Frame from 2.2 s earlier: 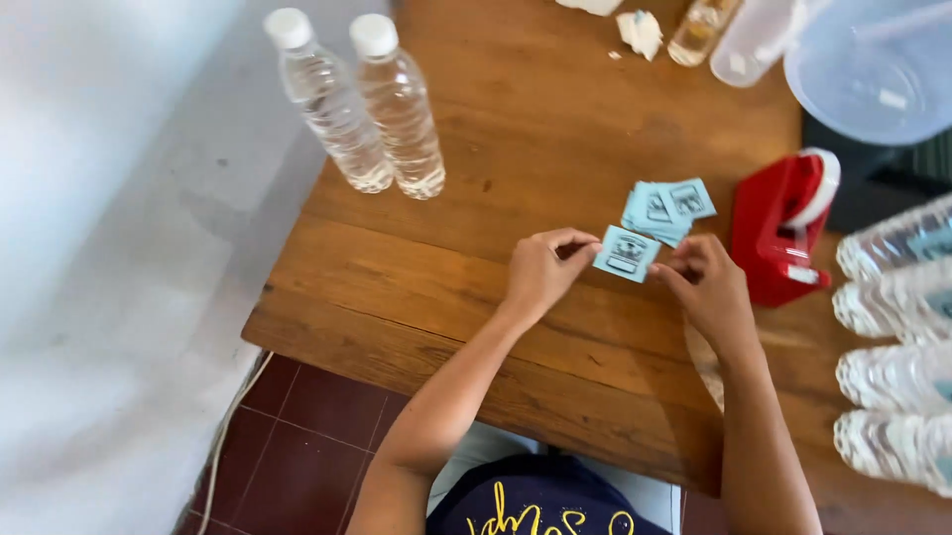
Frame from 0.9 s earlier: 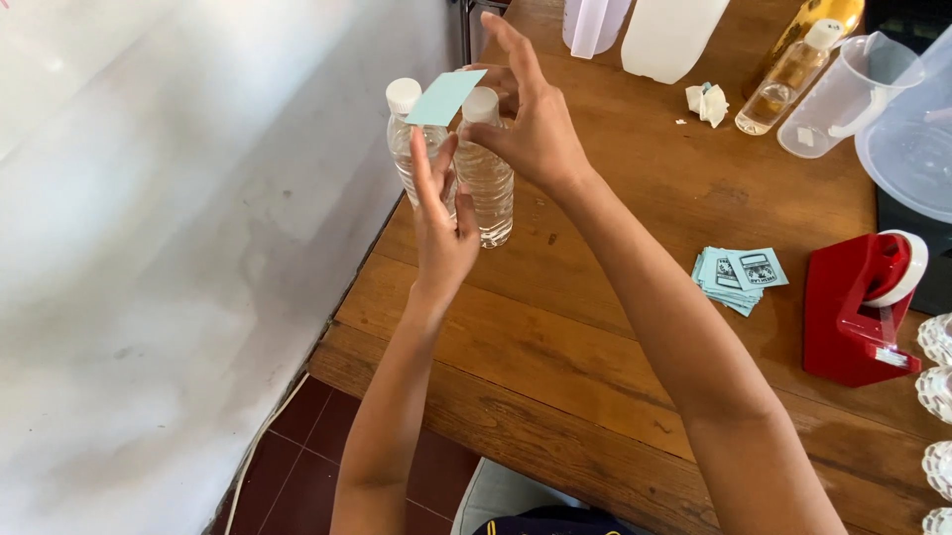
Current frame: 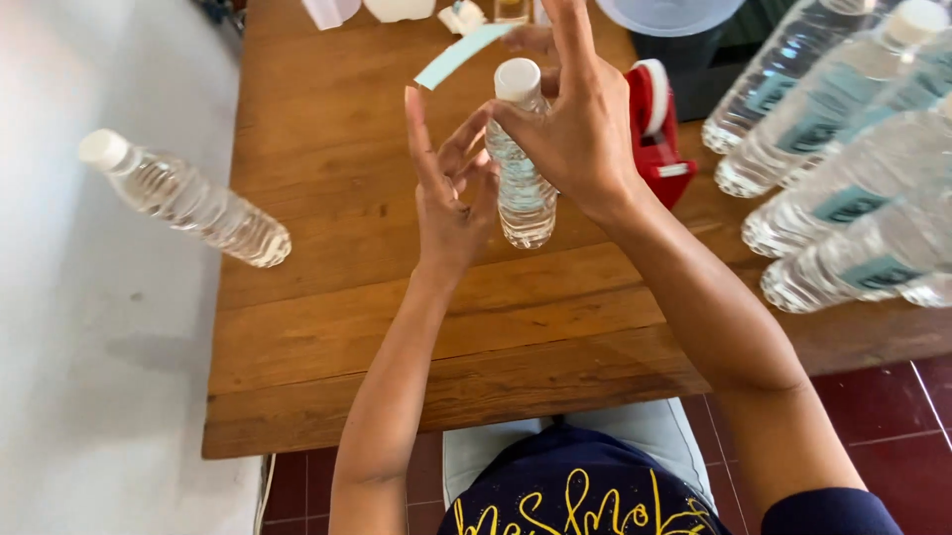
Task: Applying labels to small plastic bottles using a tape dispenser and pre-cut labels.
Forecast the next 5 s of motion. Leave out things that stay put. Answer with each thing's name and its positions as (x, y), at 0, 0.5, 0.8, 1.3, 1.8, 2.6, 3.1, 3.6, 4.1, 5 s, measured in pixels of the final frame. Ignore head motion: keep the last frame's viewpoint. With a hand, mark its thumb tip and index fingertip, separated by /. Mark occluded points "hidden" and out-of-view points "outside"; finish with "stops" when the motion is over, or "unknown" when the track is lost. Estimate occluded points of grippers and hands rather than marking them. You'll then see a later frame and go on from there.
light blue printed label with clear tape: (463, 52) (546, 65) (544, 79) (554, 62) (563, 64) (575, 206) (573, 216) (564, 194) stops
clear plastic bottle with white cap: (522, 160) (564, 164) (564, 169) (566, 159) stops
left hand: (493, 160)/(407, 98) (583, 178)/(487, 103) (586, 184)/(488, 108) (574, 171)/(497, 79) (569, 168)/(492, 83) (542, 218)/(537, 214) (545, 224)/(540, 219) (536, 198)/(531, 191) (534, 189)/(531, 183) (538, 186)/(532, 183)
right hand: (490, 109)/outside (554, 111)/outside (552, 126)/outside (609, 107)/outside (630, 92)/outside (636, 211)/(636, 174) (601, 222)/(611, 172) (589, 190)/(602, 148) (594, 176)/(603, 138) (590, 176)/(591, 144)

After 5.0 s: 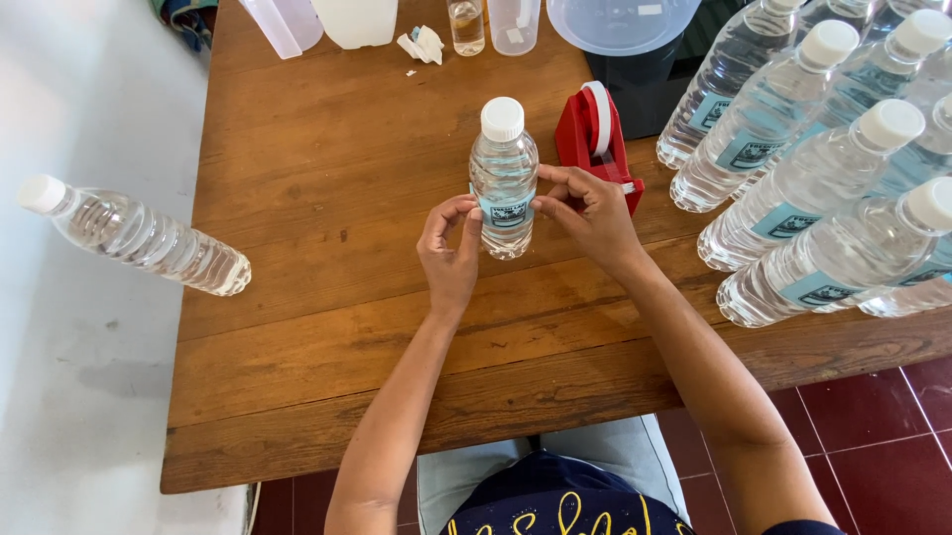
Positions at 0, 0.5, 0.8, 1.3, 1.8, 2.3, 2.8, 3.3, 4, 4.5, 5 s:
left hand: (481, 210)/(476, 207) (478, 205)/(472, 206) (470, 201)/(458, 187) (533, 231)/(537, 197) (524, 228)/(535, 224) (530, 228)/(535, 232) (529, 225)/(535, 230) (530, 227)/(536, 231) (551, 240)/(565, 196) (533, 241)/(464, 165) (538, 236)/(481, 164)
right hand: (530, 199)/(529, 168) (531, 200)/(530, 169) (530, 201)/(530, 164) (558, 215)/(558, 191) (563, 216)/(566, 202) (563, 227)/(562, 218) (557, 223)/(556, 206) (557, 220)/(554, 213) (551, 216)/(551, 213) (546, 202)/(548, 203) (540, 199)/(544, 201)

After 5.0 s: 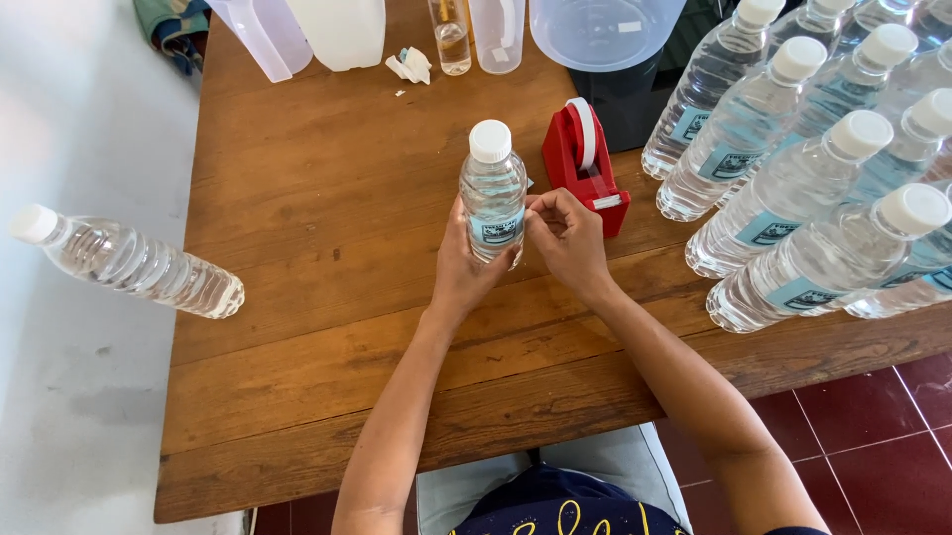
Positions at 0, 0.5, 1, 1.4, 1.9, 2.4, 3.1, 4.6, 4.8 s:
light blue printed label with clear tape: (498, 230) (497, 224) (472, 190) (475, 207) (480, 221) (474, 217) (472, 220) (472, 216) (469, 212)
clear plastic bottle with white cap: (494, 198) (494, 195) (469, 178) (467, 190) (473, 201) (467, 196) stops
left hand: (528, 248)/(469, 180) (526, 244)/(464, 177) (460, 203)/(454, 169) (453, 196)/(457, 165) (467, 204)/(461, 173) (437, 205)/(460, 178) (463, 204)/(453, 176) (434, 208)/(451, 171) (435, 207)/(451, 167)
right hand: (528, 212)/(531, 213) (533, 185)/(492, 180) (507, 169)/(468, 181) (482, 183)/(452, 179) (474, 198)/(459, 190) (505, 186)/(467, 198) (472, 197)/(458, 179) (505, 191)/(464, 180) (485, 198)/(457, 176)

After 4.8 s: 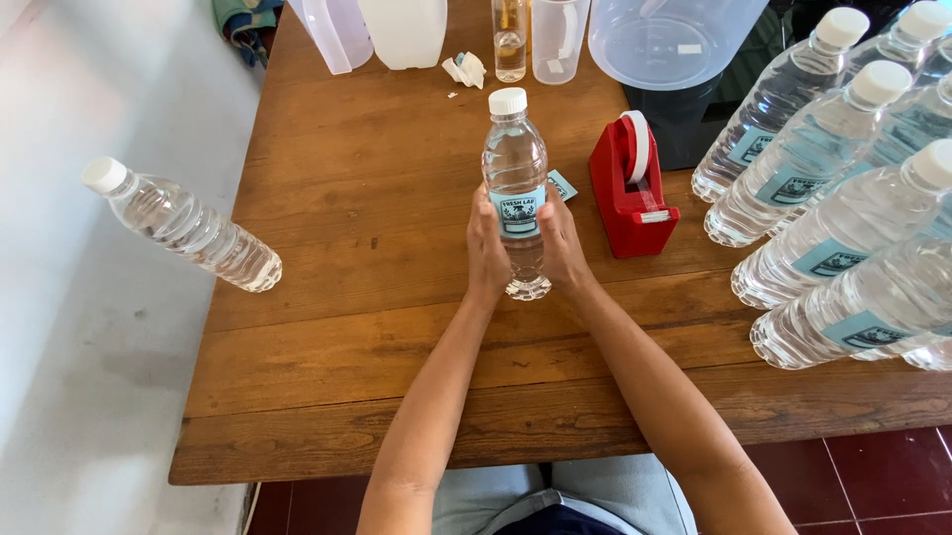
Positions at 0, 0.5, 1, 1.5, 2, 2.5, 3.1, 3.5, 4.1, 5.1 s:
left hand: (486, 203)/(503, 168) (502, 214)/(497, 171) (510, 212)/(494, 171) (490, 209)/(499, 168) (516, 212)/(504, 175) (489, 209)/(504, 172) (525, 207)/(511, 183) (496, 209)/(511, 180) (513, 208)/(506, 192) (526, 214)/(510, 196)
right hand: (538, 197)/(510, 176) (542, 197)/(518, 179) (513, 208)/(509, 177) (548, 195)/(519, 176) (524, 203)/(516, 194) (553, 197)/(516, 182) (524, 208)/(515, 183) (551, 201)/(520, 181) (520, 216)/(514, 176) (510, 221)/(508, 184)

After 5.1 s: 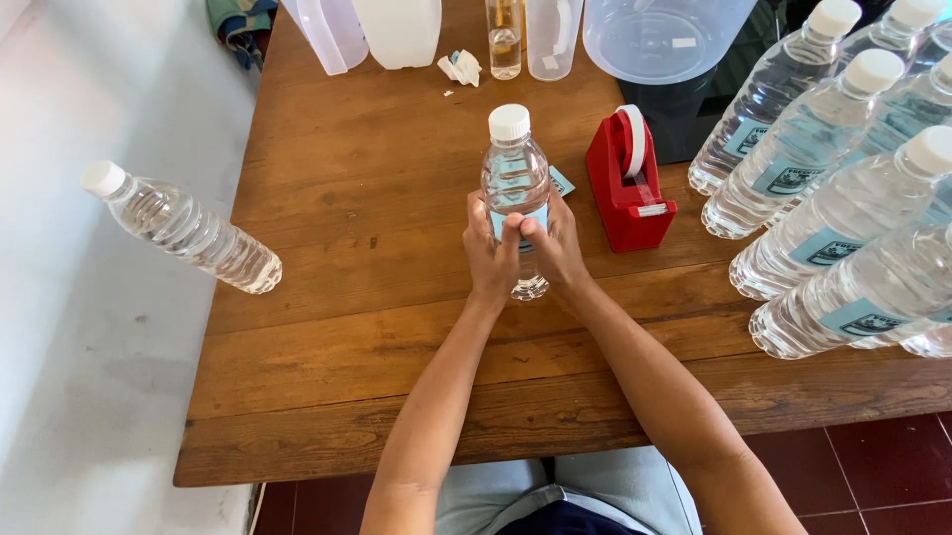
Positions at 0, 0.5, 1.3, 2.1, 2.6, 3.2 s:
left hand: (523, 209)/(507, 192) (481, 205)/(512, 191) (504, 209)/(506, 175) (510, 206)/(506, 176) (482, 200)/(513, 171) (495, 197)/(505, 167)
right hand: (507, 217)/(505, 180) (551, 193)/(505, 186) (548, 193)/(517, 172) (511, 214)/(511, 177) (549, 186)/(510, 174) (524, 199)/(509, 171)

